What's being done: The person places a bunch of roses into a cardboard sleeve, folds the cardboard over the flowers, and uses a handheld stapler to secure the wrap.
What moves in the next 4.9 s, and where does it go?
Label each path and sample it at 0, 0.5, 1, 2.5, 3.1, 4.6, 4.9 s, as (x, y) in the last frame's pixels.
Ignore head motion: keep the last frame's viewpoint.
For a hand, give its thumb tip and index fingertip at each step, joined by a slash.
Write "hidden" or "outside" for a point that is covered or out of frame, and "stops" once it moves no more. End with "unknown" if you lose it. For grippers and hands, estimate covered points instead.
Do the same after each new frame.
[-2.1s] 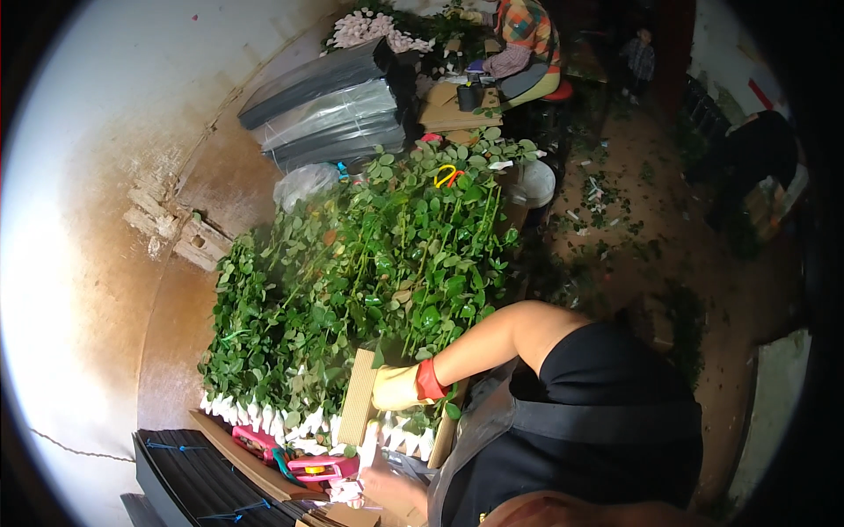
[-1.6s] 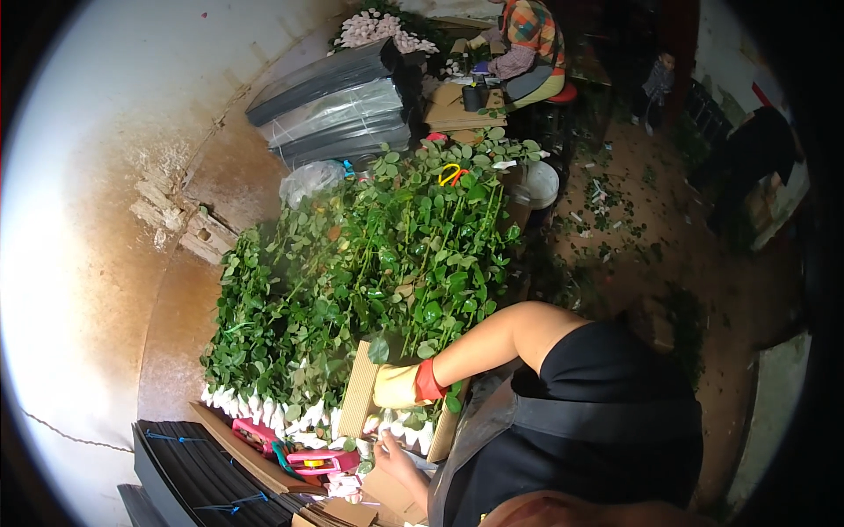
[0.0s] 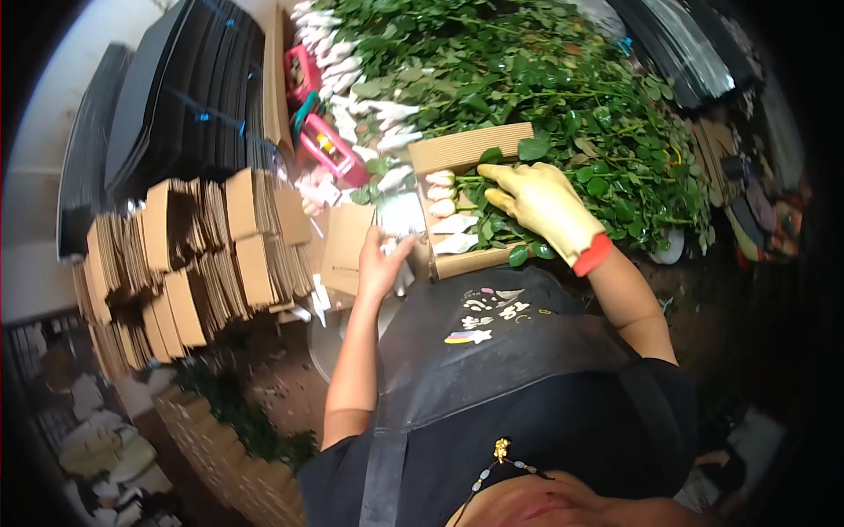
white foam bud net: (454, 224) (454, 224) (462, 240) hidden hidden hidden hidden
left hand: (402, 233)/(394, 241) (427, 220)/(429, 231) (451, 245)/(441, 247) (472, 241)/(438, 198) (469, 225)/(457, 207) (430, 212)/(412, 196) (368, 245)/(330, 225)
right hand: (482, 202)/(483, 178) (487, 221)/(488, 211) (492, 236)/(493, 228) (478, 232)/(479, 223) (474, 213)/(479, 207) (483, 180)/(469, 163) (496, 190)/(487, 167)

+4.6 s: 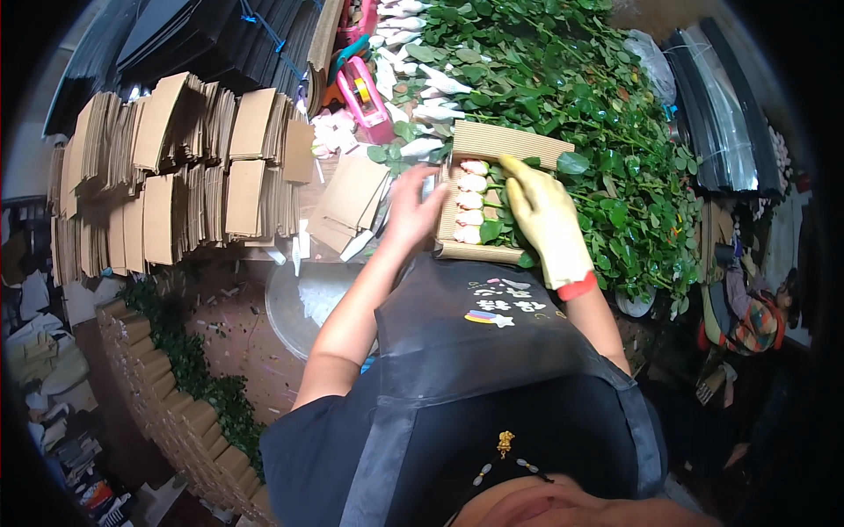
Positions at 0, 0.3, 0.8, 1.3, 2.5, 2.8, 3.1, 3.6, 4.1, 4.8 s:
bunch of pale pink roses: (504, 203) (503, 207) (528, 200) (540, 197) (537, 185) (532, 173) hidden hidden hidden hidden
corrugated cardboard sleeve: (498, 192) (498, 192) (498, 192) (498, 192) (500, 205) (503, 197) (509, 196) (510, 205) (501, 200) (500, 199)
flat cardboard divider: (353, 191) (358, 176) (471, 184) (484, 199) (486, 196) (488, 191) (482, 171) hidden hidden hidden
black handheld stapler: hidden (406, 219) hidden hidden hidden hidden hidden hidden (417, 195) (441, 200)
left hand: (443, 192)/(432, 171) (365, 204)/(334, 171) (473, 224)/(436, 150) (480, 225)/(492, 164) (478, 197)/(484, 171) (489, 185)/(485, 169) (476, 217)/(490, 201) (490, 223)/(500, 196) (430, 227)/(421, 201) (401, 224)/(417, 201)
right hand: (514, 181)/(506, 160) (526, 196)/(525, 171) (476, 200)/(481, 201) (506, 201)/(500, 209) (520, 228)/(515, 203) (507, 208)/(510, 198) (505, 188)/(510, 180) (511, 177)/(509, 165) (514, 226)/(500, 197) (512, 224)/(502, 193)

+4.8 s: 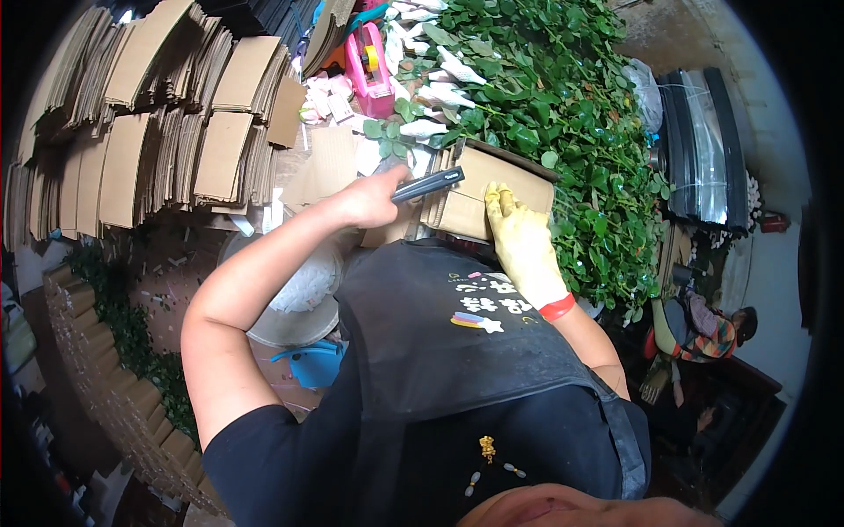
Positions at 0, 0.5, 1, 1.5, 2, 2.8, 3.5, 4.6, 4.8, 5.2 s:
black handheld stapler: (426, 186) (424, 193) (425, 171) (426, 149) (429, 150) (591, 219) (533, 244) (389, 199) stops
left hand: (388, 205)/(405, 183) (387, 211)/(395, 196) (407, 213)/(409, 205) (403, 128)/(405, 122) (406, 132)/(408, 130) (501, 242)/(534, 184) (499, 237)/(524, 188) (375, 74)/(367, 85) (365, 71)/(365, 83) (389, 116)/(377, 125)
right hand: (502, 220)/(497, 188) (504, 220)/(497, 189) (509, 217)/(498, 182) (507, 220)/(499, 184) (506, 219)/(499, 188) (574, 235)/(594, 219) (529, 262)/(536, 252) (547, 236)/(545, 219) stops

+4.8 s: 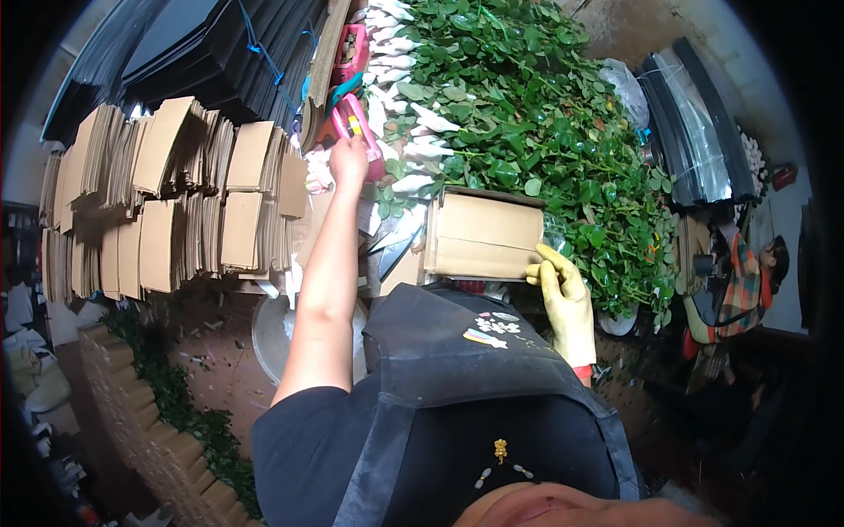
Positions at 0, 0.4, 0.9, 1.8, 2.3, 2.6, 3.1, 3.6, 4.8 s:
corrugated cardboard sleeve: (484, 235) (486, 236) (487, 238) (493, 232) (491, 239) (487, 235) (484, 241) (482, 243) (619, 393)
left hand: (358, 137)/(360, 148) (384, 177)/(375, 187) (445, 258)/(410, 256) (372, 191)/(386, 201) (437, 168)/(444, 159) (558, 215)/(560, 209) (492, 246)/(501, 219) (434, 242)/(424, 209) (586, 399)/(649, 367)
right hand: (546, 267)/(543, 251) (545, 265)/(539, 250) (542, 261)/(536, 247) (417, 230)/(414, 242) (473, 275)/(459, 284) (567, 284)/(547, 292) (515, 289)/(502, 294) (527, 330)/(538, 334) (600, 392)/(604, 388)

